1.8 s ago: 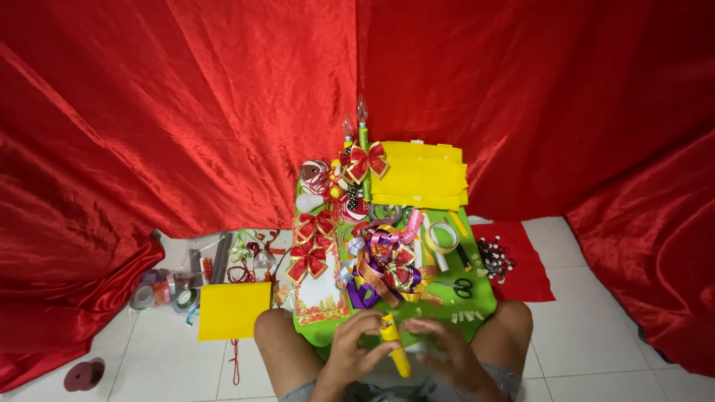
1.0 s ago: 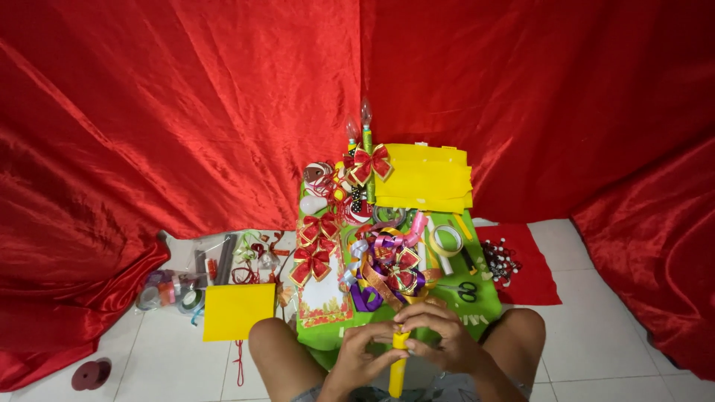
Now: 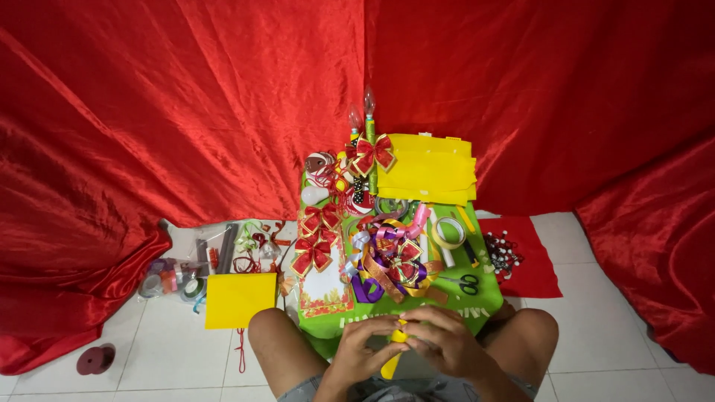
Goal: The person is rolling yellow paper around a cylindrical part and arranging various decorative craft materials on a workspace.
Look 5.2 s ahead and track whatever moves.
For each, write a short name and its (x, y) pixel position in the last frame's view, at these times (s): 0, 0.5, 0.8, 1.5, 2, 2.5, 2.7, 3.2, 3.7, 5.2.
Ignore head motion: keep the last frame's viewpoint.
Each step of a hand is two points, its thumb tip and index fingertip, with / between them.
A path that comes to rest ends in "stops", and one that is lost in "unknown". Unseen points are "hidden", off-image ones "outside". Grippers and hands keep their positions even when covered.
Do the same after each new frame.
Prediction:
yellow paper tube: (394, 352) (395, 370) (392, 365) (377, 344) (355, 320) (351, 299) (349, 275) (338, 263) (341, 270) (338, 271)
left hand: (408, 349)/(399, 328) (403, 364)/(398, 344) (393, 355)/(388, 336) (372, 332)/(360, 316) (339, 312)/(323, 294) (342, 287)/(322, 268) (343, 259)/(328, 242) (327, 246)/(310, 229) (329, 254)/(313, 239) (325, 259)/(306, 244)
right hand: (408, 344)/(405, 331) (411, 358)/(401, 346) (401, 338)/(392, 338) (455, 291)/(449, 285) (377, 354)/(370, 332) (392, 300)/(386, 285) (409, 247)/(405, 238) (392, 231)/(381, 236) (406, 255)/(394, 244) (406, 236)/(395, 228)

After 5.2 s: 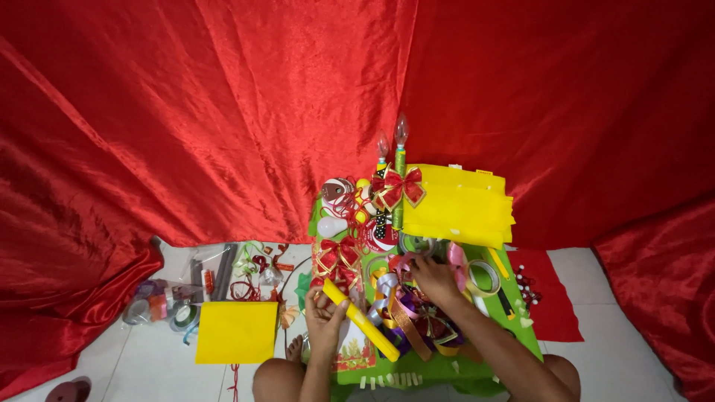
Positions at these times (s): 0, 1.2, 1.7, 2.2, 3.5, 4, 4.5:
yellow paper tube: (361, 320) (378, 382) outside outside stops
small teal socket cap: hidden hidden (462, 359) (494, 380) outside (459, 396) outside
left hand: (346, 305)/(324, 286) (365, 361)/(339, 334) outside/(401, 398) outside outside stops
right hand: (430, 276)/(419, 267) (457, 261)/(445, 251) (462, 377)/(449, 339) (482, 396)/(474, 372) outside outside/(455, 378) outside/(445, 400)

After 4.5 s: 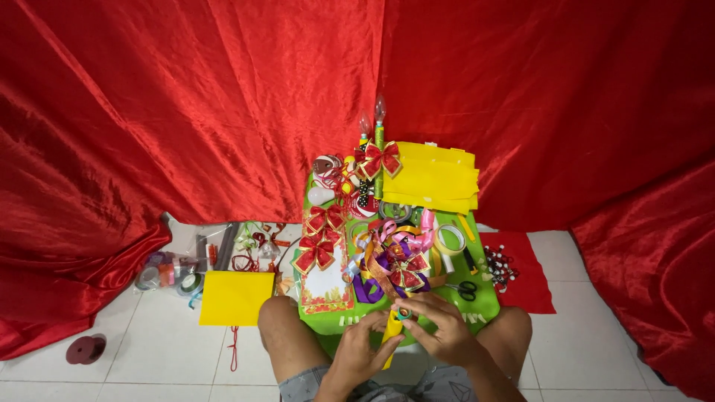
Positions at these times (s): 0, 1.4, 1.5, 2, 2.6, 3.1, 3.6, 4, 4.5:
yellow paper tube: (392, 334) (392, 338) (392, 338) (390, 336) (390, 317) (402, 320) (405, 319) (404, 319) (394, 321)
small teal socket cap: (403, 314) (400, 317) (401, 316) (397, 314) (397, 300) (418, 286) (417, 288) (415, 288) (403, 263)
left hand: (401, 339)/(388, 317) (401, 344)/(391, 319) (402, 343)/(392, 319) (399, 340)/(387, 314) (396, 327)/(382, 296) (400, 347)/(402, 321) (400, 346)/(404, 322) (401, 345)/(404, 323) (386, 320)/(402, 318)
right hand: (406, 325)/(398, 303) (404, 330)/(395, 304) (405, 329)/(396, 305) (402, 325)/(392, 305) (394, 325)/(397, 288) (414, 316)/(420, 274) (414, 314)/(415, 285) (413, 315)/(414, 287) (406, 302)/(400, 277)

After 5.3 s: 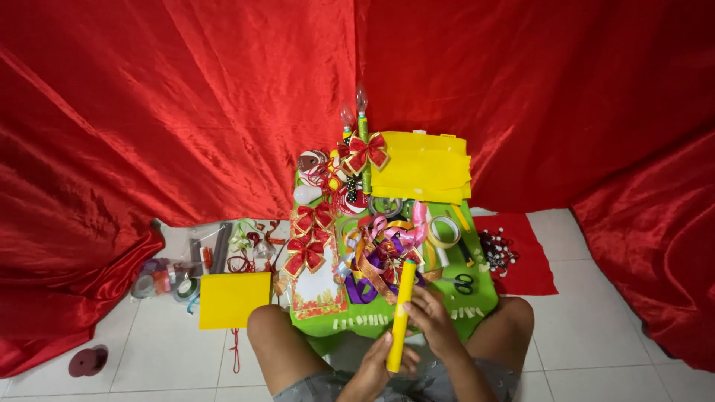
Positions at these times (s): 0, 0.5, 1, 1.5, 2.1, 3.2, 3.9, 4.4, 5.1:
yellow paper tube: (401, 317) (402, 321) (381, 289) (318, 250) (308, 255) (340, 274) (356, 313) (364, 320) (357, 323)
small teal socket cap: (411, 261) (404, 267) (391, 241) (302, 208) (288, 214) (334, 231) (336, 270) (346, 274) (335, 280)
orange glitter ribbon strip: (373, 274) (373, 274) (373, 274) (373, 274) (368, 259) (367, 278) (369, 294) stops
left hand: (387, 334)/(410, 334) (392, 312)/(403, 302) (387, 309)/(390, 285) (322, 253)/(326, 241) (314, 258)/(317, 246) (354, 284)/(350, 264) (375, 314)/(367, 309) (382, 325)/(375, 316) (378, 324)/(367, 319)
right hand: (406, 308)/(402, 290) (404, 313)/(407, 292) (423, 295)/(418, 283) (383, 302)/(382, 298) (378, 266)/(378, 266) (384, 305)/(387, 300) (387, 331)/(394, 319) (395, 330)/(392, 325) (462, 328)/(460, 322)

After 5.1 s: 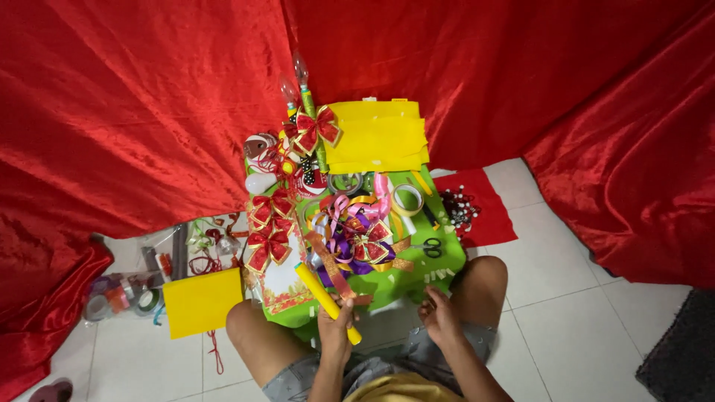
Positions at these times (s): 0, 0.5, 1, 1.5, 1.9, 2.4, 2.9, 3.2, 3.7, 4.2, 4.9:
small teal socket cap: (299, 265) (298, 265) (298, 265) (291, 262) (286, 259) (281, 257) (282, 255) (285, 255) (291, 251) (281, 256) (281, 257)
left hand: (349, 301)/(337, 298) (349, 302)/(339, 298) (349, 302)/(338, 298) (343, 298)/(334, 293) (344, 297)/(332, 292) (340, 290)/(329, 288) (342, 292)/(330, 286) (343, 292)/(332, 287) (349, 296)/(337, 285) (343, 290)/(331, 284) (342, 291)/(330, 285)
right hand: (432, 290)/(430, 285) (431, 281)/(428, 282) (437, 279)/(436, 281) (440, 281)/(438, 281) (396, 302)/(396, 303) (373, 297)/(373, 298) (372, 297)/(371, 297) (371, 297)/(371, 297) (374, 298)/(372, 297) (373, 296)/(369, 286) (367, 296)/(361, 294)

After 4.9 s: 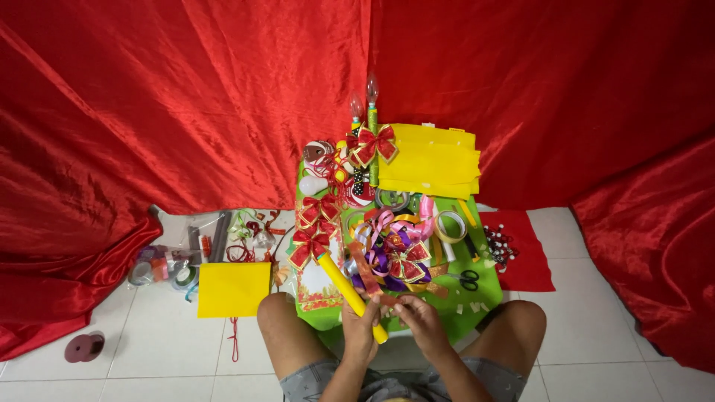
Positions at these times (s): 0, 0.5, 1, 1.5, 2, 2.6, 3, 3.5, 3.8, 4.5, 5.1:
yellow paper tube: (353, 298) (354, 302) (359, 299) (337, 241) (357, 198) (364, 211) (366, 214) (370, 216) (371, 217) (373, 217) (365, 218)
small teal socket cap: (322, 256) (324, 259) (337, 251) (308, 196) (350, 143) (370, 175) (377, 178) (388, 183) (391, 183) (392, 183) (374, 199)
orange glitter ribbon strip: (368, 277) (369, 280) (391, 266) (425, 235) (398, 223) (397, 241) (386, 204) (387, 215) (387, 221) (392, 221) hidden
left hand: (376, 299)/(364, 291) (376, 299)/(367, 297) (380, 297)/(373, 298) (338, 240)/(346, 231) (369, 202)/(363, 182) (370, 232)/(372, 208) (369, 233)/(370, 207) (369, 237)/(369, 210) (369, 239)/(369, 210) (369, 238)/(371, 212) (371, 236)/(356, 199)
right hand: (399, 308)/(392, 306) (390, 318)/(390, 300) (419, 271)/(421, 270) (449, 185)/(448, 179) (414, 190)/(399, 186) (396, 203)/(390, 196) (389, 196)/(384, 196) (390, 201)/(391, 197) (390, 199)/(393, 200) (394, 199)/(402, 179) (376, 215)/(381, 199)

